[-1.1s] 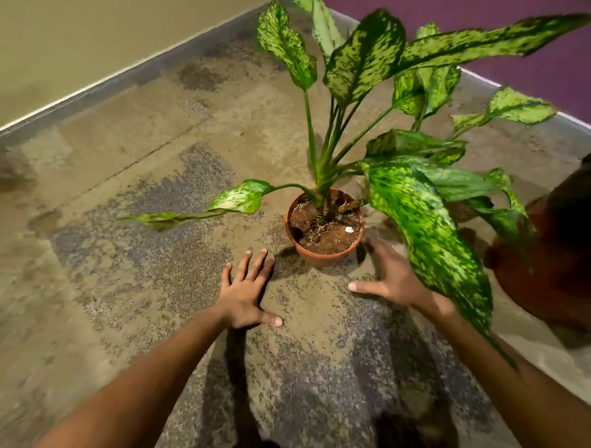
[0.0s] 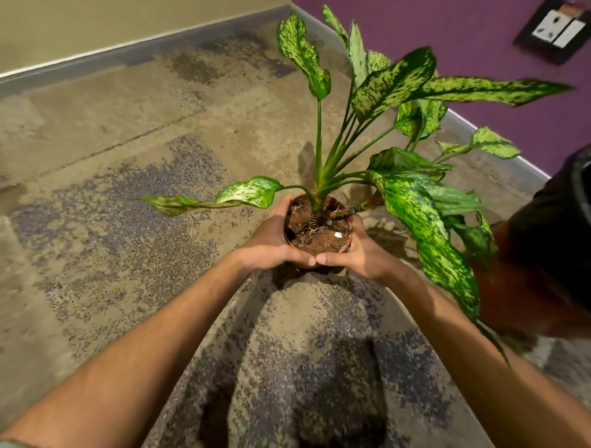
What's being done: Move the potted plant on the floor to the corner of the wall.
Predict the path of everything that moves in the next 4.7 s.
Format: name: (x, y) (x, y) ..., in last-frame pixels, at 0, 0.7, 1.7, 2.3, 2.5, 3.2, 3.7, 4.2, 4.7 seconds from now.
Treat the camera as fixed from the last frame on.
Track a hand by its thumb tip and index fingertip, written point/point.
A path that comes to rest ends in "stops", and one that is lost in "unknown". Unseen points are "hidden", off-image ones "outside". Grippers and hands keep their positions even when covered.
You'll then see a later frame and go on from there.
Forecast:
leafy plant in terracotta pot: (319, 226) (316, 229) (313, 231) (313, 185) (315, 112) hidden hidden hidden hidden
left hand: (315, 264)/(294, 196) (315, 264)/(296, 204) (324, 275)/(297, 226) (324, 235)/(290, 174) (328, 160)/(280, 90) unknown
right hand: (317, 261)/(318, 219) (319, 267)/(328, 230) (318, 273)/(331, 226) (320, 237)/(330, 175) (325, 161)/(339, 94) unknown

